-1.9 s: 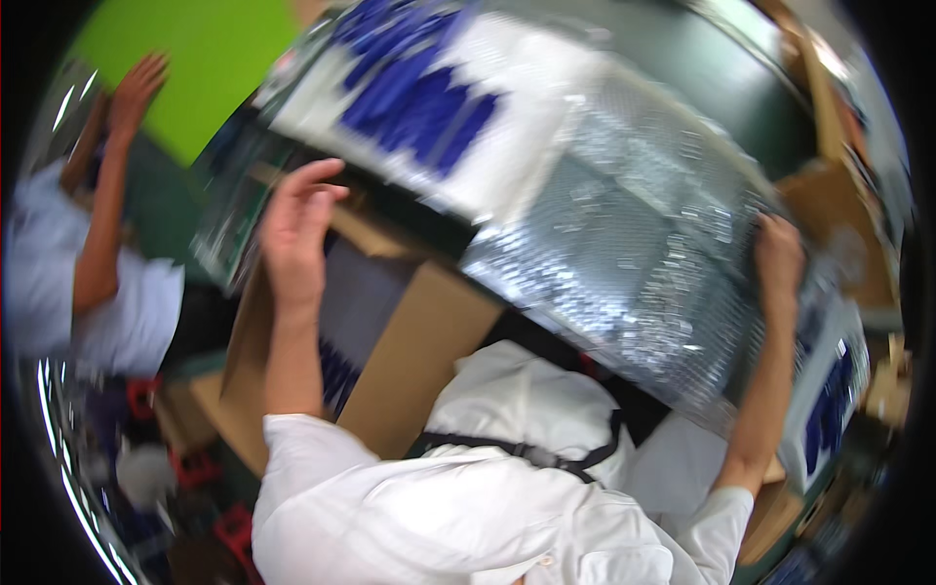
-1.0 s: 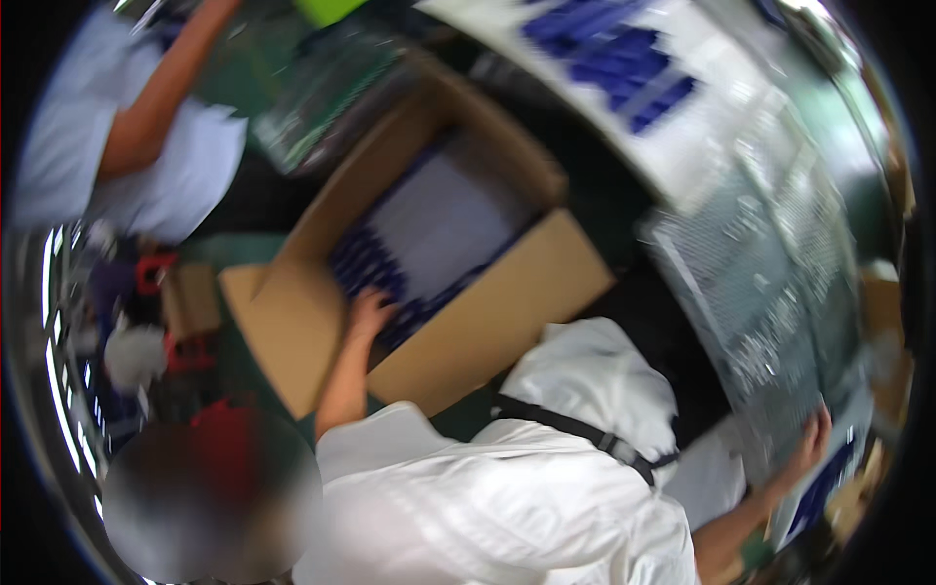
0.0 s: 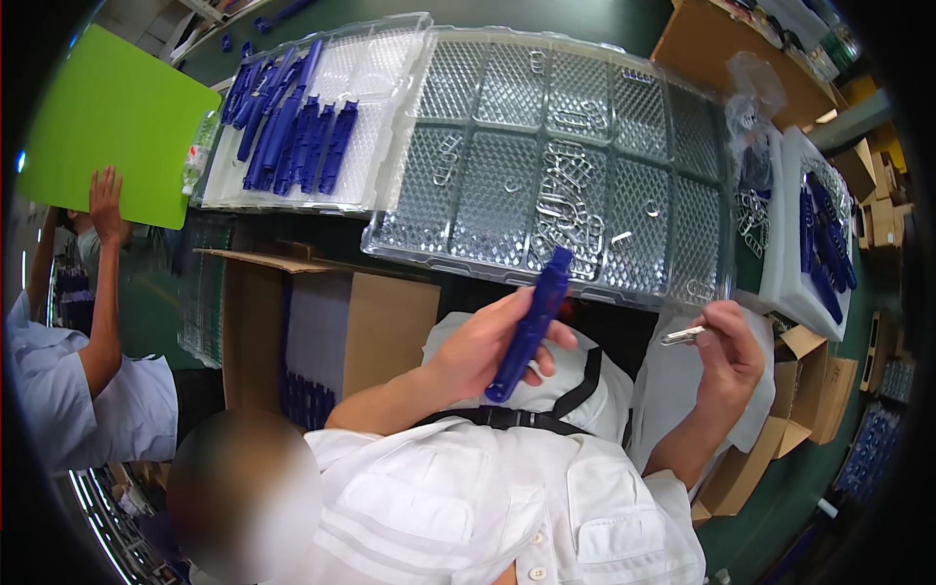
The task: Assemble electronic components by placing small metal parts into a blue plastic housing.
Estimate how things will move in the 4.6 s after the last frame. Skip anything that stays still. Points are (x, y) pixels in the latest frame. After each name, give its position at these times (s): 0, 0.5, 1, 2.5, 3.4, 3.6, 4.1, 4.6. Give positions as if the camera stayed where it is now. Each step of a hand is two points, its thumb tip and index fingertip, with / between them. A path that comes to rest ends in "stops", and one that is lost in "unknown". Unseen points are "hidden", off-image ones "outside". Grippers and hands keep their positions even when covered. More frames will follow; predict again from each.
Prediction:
blue plastic housing: (529, 325) (601, 326) (594, 329) (598, 313) outside outside outside outside
small silver metal frame: (683, 335) (606, 327) (588, 326) (612, 305) outside outside hidden hidden
left hand: (517, 285)/(560, 291) (575, 352)/(606, 305) (568, 345)/(597, 311) (549, 325)/(568, 268) outside outside outside (304, 396)/(296, 390)
right hand: (699, 334)/(707, 317) (632, 320)/(632, 309) (616, 315)/(619, 308) (632, 295)/(659, 281) (702, 286)/(706, 281) (707, 279)/(713, 268) (657, 97)/(649, 83) (662, 72)/(664, 61)

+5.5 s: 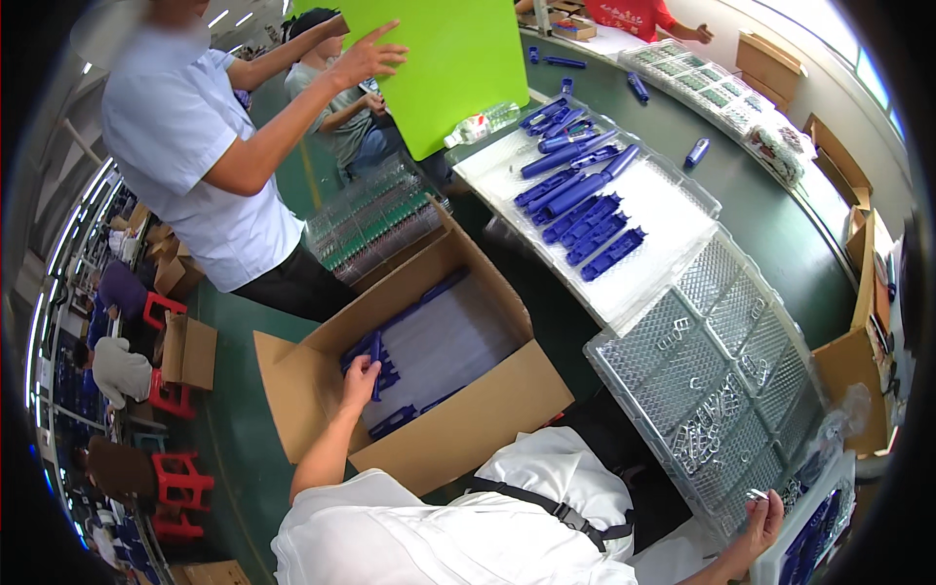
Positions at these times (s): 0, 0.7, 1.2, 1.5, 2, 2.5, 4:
blue plastic housing: (374, 366) (718, 472) (713, 455) (719, 460) (720, 470) (742, 448) (759, 189)
small silver metal frame: (758, 496) (689, 486) (678, 477) (684, 476) (681, 483) (705, 467) hidden
left hand: (378, 361)/(372, 354) (655, 480)/(679, 478) (658, 487)/(672, 478) (673, 484)/(676, 475) (667, 487)/(673, 484) (670, 468)/(713, 435) (590, 377)/(605, 370)
right hand: (765, 503)/(771, 492) (706, 487)/(716, 481) (698, 476)/(710, 475) (697, 475)/(724, 466) (699, 476)/(718, 468) (707, 493)/(738, 472) (725, 541)/(737, 532)

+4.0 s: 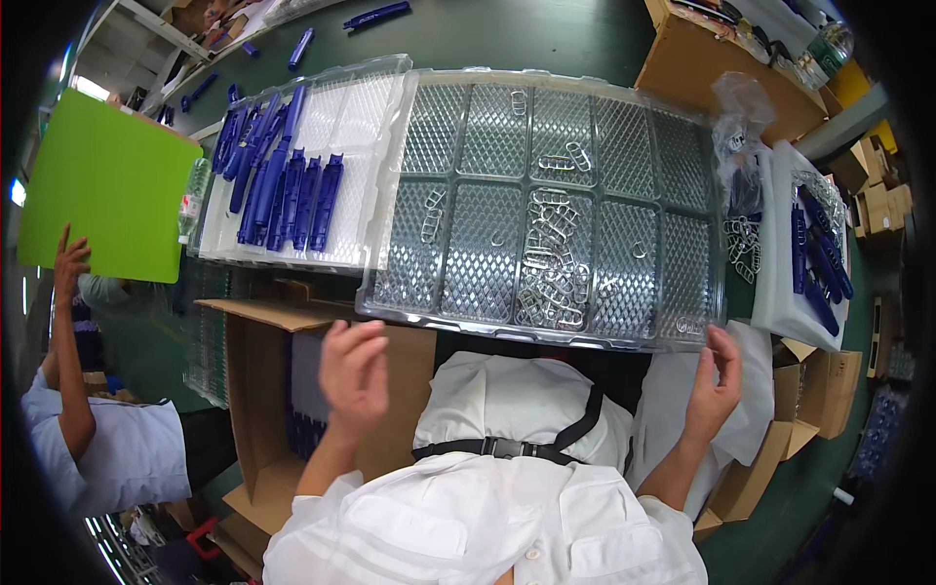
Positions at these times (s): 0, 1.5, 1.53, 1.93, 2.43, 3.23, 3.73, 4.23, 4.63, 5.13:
blue plastic housing: hidden (341, 404) (352, 394) (592, 344) (611, 346) (604, 345) (614, 348) (605, 341) (535, 54) (430, 16)
small silver metal frame: hidden (618, 285) (603, 291) (605, 348) (594, 359) (589, 357) (598, 349) (608, 338) (545, 37) hidden
left hand: (373, 348)/(372, 334) (308, 411)/(309, 391) (316, 406)/(321, 380) (559, 377)/(589, 340) (569, 380)/(602, 337) (580, 373)/(593, 353) (574, 374)/(592, 337) (559, 357)/(575, 308) (520, 68)/(508, 41) (281, 206)/(274, 179)
right hand: (708, 351)/(714, 334) (642, 279)/(640, 264) (624, 282)/(621, 267) (629, 336)/(636, 324) (619, 348)/(625, 341) (603, 345)/(627, 318) (619, 347)/(640, 332) (642, 328)/(661, 307) (669, 328)/(678, 316) (629, 276)/(627, 264)

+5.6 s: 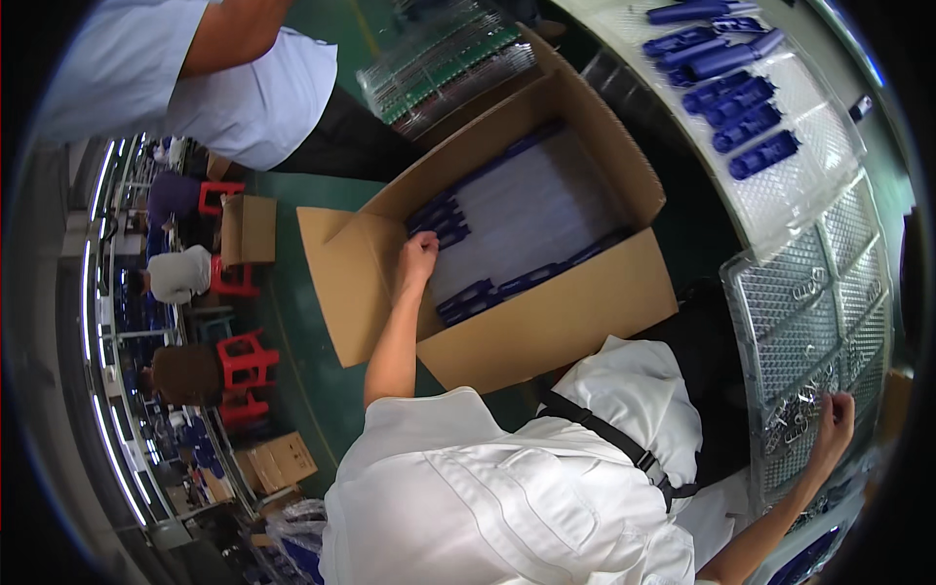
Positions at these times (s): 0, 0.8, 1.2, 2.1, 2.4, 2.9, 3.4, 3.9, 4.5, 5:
blue plastic housing: hidden (463, 285) (448, 259) (726, 393) (732, 447) (746, 463) (751, 459) (754, 457) (759, 465) hidden
small silver metal frame: hidden (825, 418) (815, 437) (785, 484) (772, 485) (760, 474) (764, 469) (772, 475) (782, 482) hidden
left hand: (435, 241)/(434, 232) (459, 297)/(451, 285) (447, 248)/(454, 234) (762, 392)/(763, 417) (756, 450)/(754, 457) (729, 464)/(755, 462) (747, 467)/(748, 460) (757, 471)/(766, 457) (764, 465)/(805, 455) unknown
right hand: (831, 398)/(834, 397) (832, 427)/(837, 407) (823, 423)/(834, 403) (788, 492)/(801, 491) (775, 492)/(786, 493) (768, 479)/(775, 483) (772, 470)/(789, 477) (771, 469)/(788, 477) (775, 485)/(791, 494) (774, 496)/(785, 497)

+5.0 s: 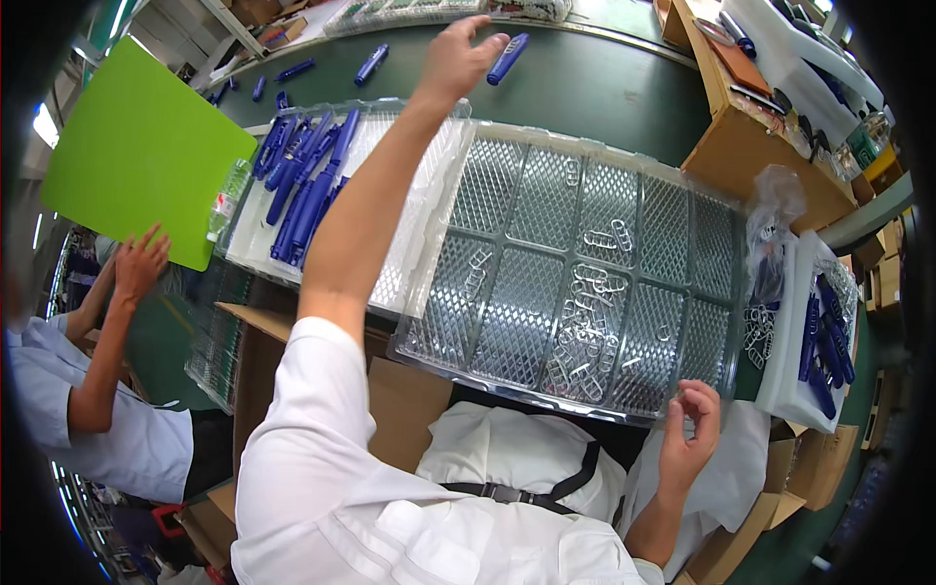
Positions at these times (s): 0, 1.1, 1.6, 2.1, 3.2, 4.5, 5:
blue plastic housing: hidden hidden hidden (321, 408) (625, 419) (628, 420) (614, 408)
small silver metal frame: hidden hidden (679, 339) (674, 368) (620, 448) hidden (625, 421)
left hand: (508, 45)/(487, 25) (323, 450)/(311, 439) (316, 447)/(312, 444) (310, 431)/(298, 426) (581, 463)/(627, 435) (590, 455)/(608, 431) (568, 436)/(589, 392)
right hand: (675, 403)/(684, 393) (688, 293)/(689, 285) (693, 335)/(692, 325) (684, 375)/(688, 365) (642, 443)/(650, 439) (633, 427)/(661, 412) (652, 415)/(678, 394)

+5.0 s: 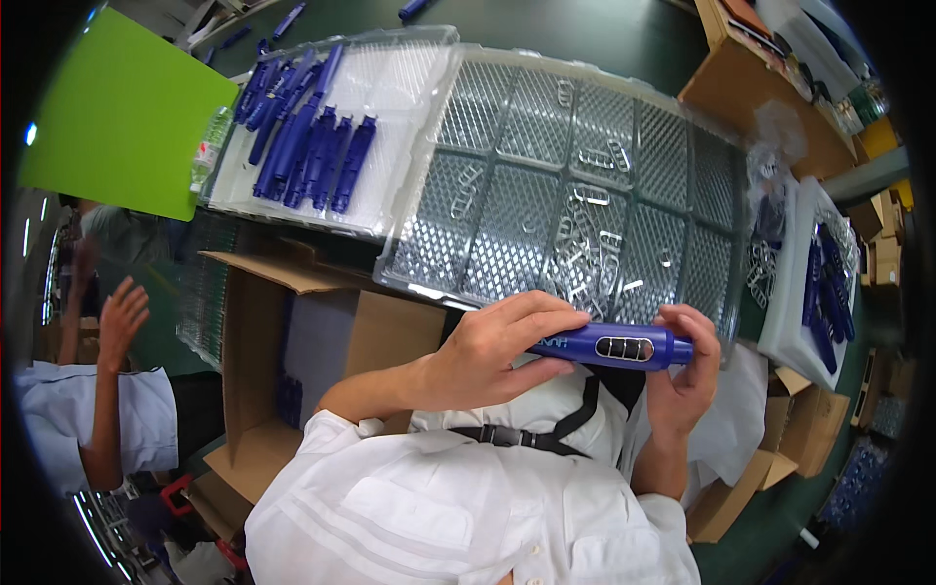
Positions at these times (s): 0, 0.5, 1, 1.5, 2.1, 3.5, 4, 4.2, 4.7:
blue plastic housing: (610, 345) (416, 9) (416, 9) (416, 9) hidden hidden hidden hidden hidden
blue plastic housing: hidden hidden hidden hidden (297, 399) (588, 357) (594, 347) (598, 348) (612, 370)
small silver metal frame: (624, 348) outside hidden hidden hidden hidden hidden hidden hidden
small silver metal frame: hidden hidden hidden hidden (643, 210) (583, 360) (586, 353) (594, 357) (617, 360)
left hand: (564, 363)/(585, 311) outside (256, 315)/(253, 303) (306, 410)/(299, 403) (305, 402)/(290, 394) (564, 382)/(600, 349) (577, 369)/(594, 348) (583, 360)/(590, 352) (573, 392)/(596, 347)
right hand: (652, 345)/(680, 319) (679, 349)/(692, 328) (615, 216)/(613, 207) (651, 199)/(645, 179) (650, 217)/(646, 200) (608, 353)/(612, 349) (611, 339)/(628, 322) (602, 345)/(622, 323) (622, 356)/(648, 345)

